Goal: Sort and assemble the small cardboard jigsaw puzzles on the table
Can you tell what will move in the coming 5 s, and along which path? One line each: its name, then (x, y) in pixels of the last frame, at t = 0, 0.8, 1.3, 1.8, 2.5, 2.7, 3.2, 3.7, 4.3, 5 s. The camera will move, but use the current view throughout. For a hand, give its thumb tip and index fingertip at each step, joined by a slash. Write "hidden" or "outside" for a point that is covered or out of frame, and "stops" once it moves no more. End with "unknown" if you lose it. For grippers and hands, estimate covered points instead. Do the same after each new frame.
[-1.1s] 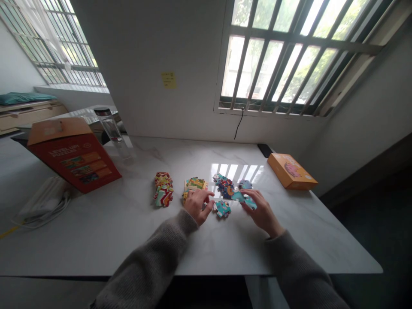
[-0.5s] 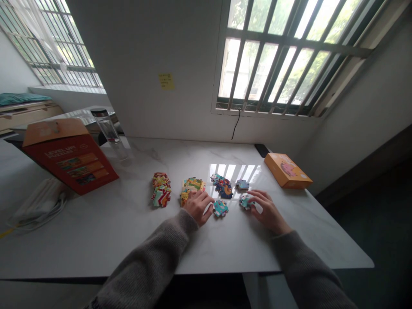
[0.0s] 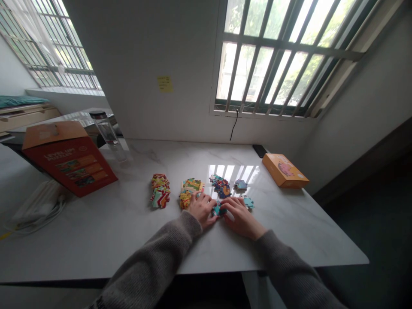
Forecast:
teal puzzle piece: (218, 209) (234, 202) (247, 201) stops
teal and pink puzzle piece: hidden (221, 209) (221, 209) (223, 209) (224, 204) (217, 201) (222, 204) (220, 207) (242, 184) (241, 185)
left hand: (218, 216)/(216, 207) (217, 213)/(218, 200) (224, 219)/(221, 204) (220, 215)/(221, 206) (220, 201)/(218, 195) (217, 197)/(213, 194) (220, 202)/(216, 198) (217, 204)/(216, 200) (219, 207)/(222, 204) (222, 218)/(224, 205)
right hand: (227, 215)/(221, 212) (239, 208)/(237, 205) (254, 206)/(249, 206) (237, 212)/(231, 207) (227, 213)/(228, 207) (226, 216)/(222, 208) (227, 212)/(227, 207) (225, 215)/(220, 210) (248, 187)/(244, 182) (248, 188)/(243, 182)

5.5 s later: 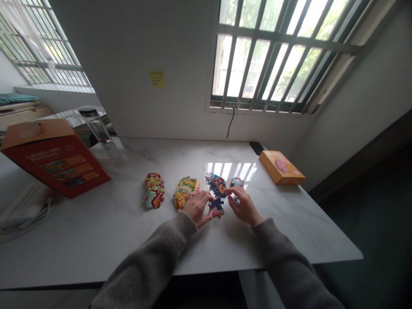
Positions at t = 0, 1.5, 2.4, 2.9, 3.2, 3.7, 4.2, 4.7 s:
dark blue puzzle piece: (217, 203) (241, 200) hidden hidden hidden hidden hidden hidden
dusty pink puzzle piece: (218, 213) (218, 213) (243, 198) stops
red and navy puzzle piece: hidden hidden (217, 210) (217, 210) (218, 213) (217, 216) (223, 206) (237, 181)
left hand: (211, 210)/(214, 202) (213, 212)/(214, 207) (213, 215)/(215, 206) (214, 214)/(216, 206) (211, 211)/(215, 207) (215, 220)/(215, 210) (217, 215)/(216, 203) (217, 214)/(219, 214)
right hand: (230, 197)/(224, 192) (243, 203)/(238, 198) (247, 203)/(244, 192) (231, 213)/(225, 204) (221, 220)/(219, 213) (222, 220)/(217, 212) (227, 210)/(222, 204) (241, 185)/(240, 181)

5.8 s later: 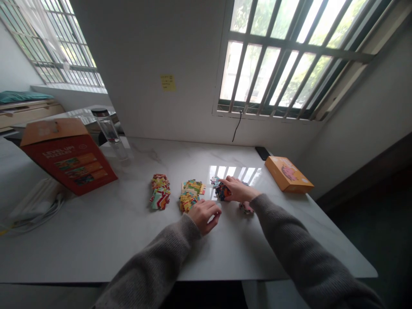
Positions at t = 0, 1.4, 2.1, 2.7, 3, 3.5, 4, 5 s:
navy and orange puzzle piece: (225, 193) (215, 206) (212, 204) (209, 202) (210, 201) (243, 187) stops
left hand: (218, 214)/(220, 216) (209, 218)/(214, 204) (207, 208)/(208, 201) (207, 208)/(206, 197) (208, 208)/(207, 196) (205, 206)/(208, 195) (210, 212)/(211, 203) (213, 210)/(211, 195)
right hand: (226, 199)/(218, 181) (214, 206)/(212, 189) (220, 201)/(214, 193) (216, 208)/(211, 200) (215, 207)/(210, 200) (249, 190)/(246, 186) (220, 208)/(216, 206) (220, 198)/(219, 194)

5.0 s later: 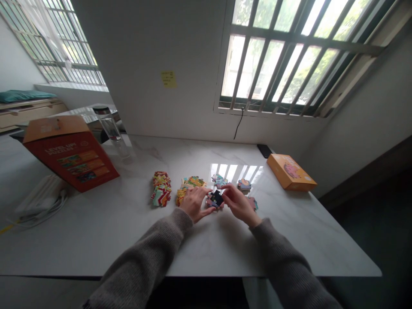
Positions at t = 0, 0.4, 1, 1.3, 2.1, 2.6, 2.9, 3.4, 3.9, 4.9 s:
dark blue puzzle piece: (217, 197) (213, 195) (218, 199) (244, 184) stops
blue patterned puzzle piece: hidden hidden hidden (216, 200) (215, 200) (215, 201) (249, 202) stops
left hand: (213, 207)/(212, 192) (212, 203)/(209, 188) (212, 206)/(211, 191) (209, 202)/(212, 195) (208, 207)/(208, 200) (209, 208)/(210, 196) (209, 207)/(210, 199) (213, 209)/(210, 198) (213, 209)/(215, 199) (216, 207)/(214, 192)
right hand: (221, 196)/(220, 192) (219, 194)/(220, 193) (223, 202)/(219, 195) (248, 187)/(244, 181) (215, 208)/(213, 203) (223, 205)/(217, 199) (254, 206)/(247, 200) (251, 205)/(245, 202) (224, 203)/(220, 195) (223, 205)/(217, 199)

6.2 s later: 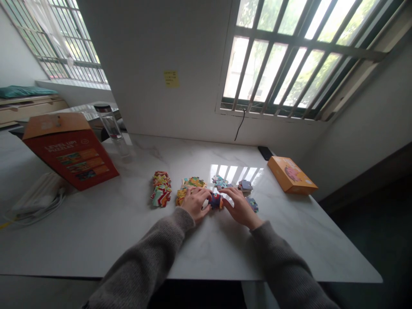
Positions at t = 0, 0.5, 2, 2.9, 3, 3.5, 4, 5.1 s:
navy and purple puzzle piece: (215, 201) (216, 194) (245, 186) stops
blue and red puzzle piece: hidden hidden (214, 203) (214, 199) (216, 198) (227, 198) (248, 204) hidden
left hand: (209, 205)/(211, 202) (214, 202)/(211, 188) (213, 212)/(214, 202) (213, 205)/(213, 194) (213, 204)/(214, 195) (213, 208)/(216, 196) (209, 203)/(212, 197) (216, 210)/(216, 195)
right hand: (224, 199)/(218, 193) (222, 192)/(222, 191) (249, 188)/(246, 185) (220, 194)/(219, 190) (221, 195)/(219, 189) (236, 205)/(231, 198) (257, 209)/(250, 205) (214, 201)/(214, 189)

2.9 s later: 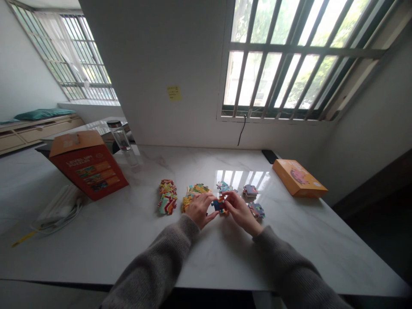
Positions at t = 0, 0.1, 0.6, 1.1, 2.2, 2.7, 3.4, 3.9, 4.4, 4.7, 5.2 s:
blue and red puzzle piece: (219, 205) (220, 205) (231, 204) (254, 209) hidden hidden hidden hidden hidden hidden hidden
salmon and teal puzzle piece: hidden hidden hidden hidden hidden hidden (211, 209) (212, 210) (221, 206) stops
orange and yellow puzzle piece: hidden hidden hidden hidden hidden (202, 220) hidden hidden (206, 223) (206, 224) (258, 207)
left hand: (218, 211)/(217, 200) (217, 210)/(218, 201) (217, 215)/(219, 202) (213, 209)/(216, 203) (221, 216)/(220, 201) (195, 196)/(197, 195) (206, 204)/(206, 201) (210, 204)/(207, 204) (202, 197)/(204, 198) (203, 199)/(205, 199) (205, 201)/(206, 195)
right hand: (223, 200)/(222, 196) (225, 201)/(223, 195) (241, 210)/(235, 204) (262, 214)/(256, 210) (218, 207)/(218, 195) (209, 222)/(207, 212) (219, 213)/(217, 213) (218, 218)/(212, 210) (213, 231)/(208, 217) (210, 234)/(205, 223) (260, 211)/(257, 203)

